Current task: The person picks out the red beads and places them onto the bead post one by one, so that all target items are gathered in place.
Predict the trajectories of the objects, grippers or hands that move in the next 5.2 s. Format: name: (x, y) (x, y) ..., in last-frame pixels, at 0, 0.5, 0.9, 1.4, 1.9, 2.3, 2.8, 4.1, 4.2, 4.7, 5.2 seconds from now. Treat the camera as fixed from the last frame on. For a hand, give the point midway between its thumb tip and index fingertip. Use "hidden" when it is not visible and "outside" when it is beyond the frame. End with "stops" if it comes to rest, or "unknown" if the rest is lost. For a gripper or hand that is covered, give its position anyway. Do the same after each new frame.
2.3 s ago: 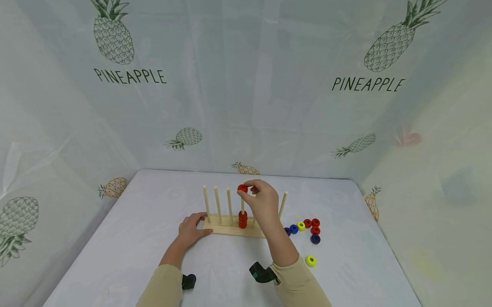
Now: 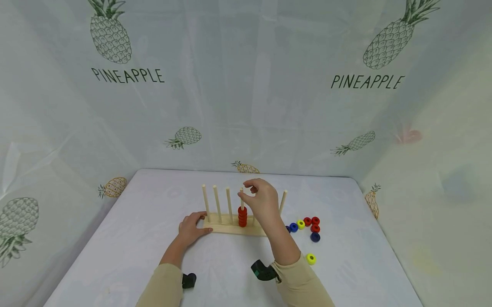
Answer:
right hand: (242, 192) (241, 191) (248, 195) (260, 206) (268, 215) (274, 219) (280, 226) (302, 228) (303, 228) (306, 225) (308, 223)

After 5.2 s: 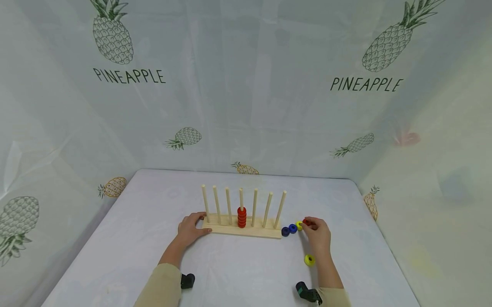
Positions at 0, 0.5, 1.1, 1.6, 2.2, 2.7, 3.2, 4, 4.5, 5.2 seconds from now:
red bead: (307, 223) (306, 222) (306, 222) (306, 222) (306, 222) (306, 222) (306, 222) (303, 221) (300, 220) (287, 219)
right hand: (308, 224) (308, 225) (309, 224) (310, 224) (310, 225) (309, 225) (310, 223) (306, 222) (303, 220) (289, 221)

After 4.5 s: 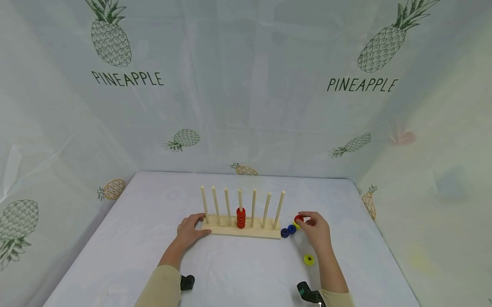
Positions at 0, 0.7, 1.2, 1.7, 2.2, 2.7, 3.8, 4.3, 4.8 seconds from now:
red bead: (298, 219) (286, 219) (274, 220) (263, 219) (255, 210) (253, 198) (246, 188) stops
right hand: (301, 219) (287, 220) (274, 223) (262, 222) (253, 213) (253, 200) (245, 191) stops

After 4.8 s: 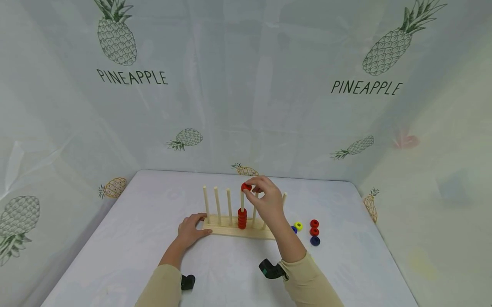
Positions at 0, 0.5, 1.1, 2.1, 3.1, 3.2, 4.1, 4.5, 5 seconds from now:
red bead: (246, 187) (245, 188) (243, 189) (242, 189) (242, 190) (242, 190) (243, 208) stops
right hand: (245, 190) (244, 189) (242, 190) (241, 191) (241, 191) (241, 191) (242, 192) (255, 191) (274, 195)

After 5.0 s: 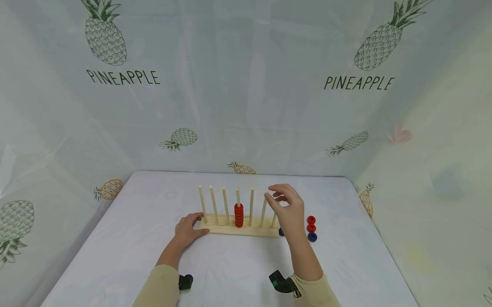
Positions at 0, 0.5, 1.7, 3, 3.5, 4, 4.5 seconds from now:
right hand: (268, 193) (282, 207) (301, 227) (314, 230) stops

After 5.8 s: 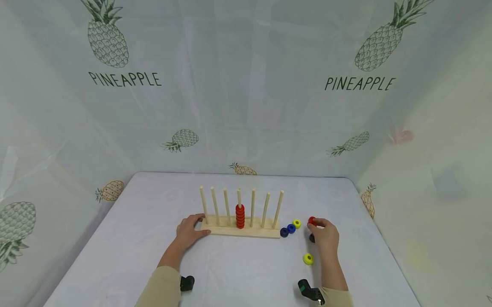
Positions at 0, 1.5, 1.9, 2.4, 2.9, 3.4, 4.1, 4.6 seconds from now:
red bead: (313, 222) (289, 206) (282, 205) (277, 204) (273, 201) (264, 193) (249, 187) (242, 181)
right hand: (316, 225) (292, 206) (284, 206) (279, 205) (274, 203) (263, 196) (248, 188) (241, 181)

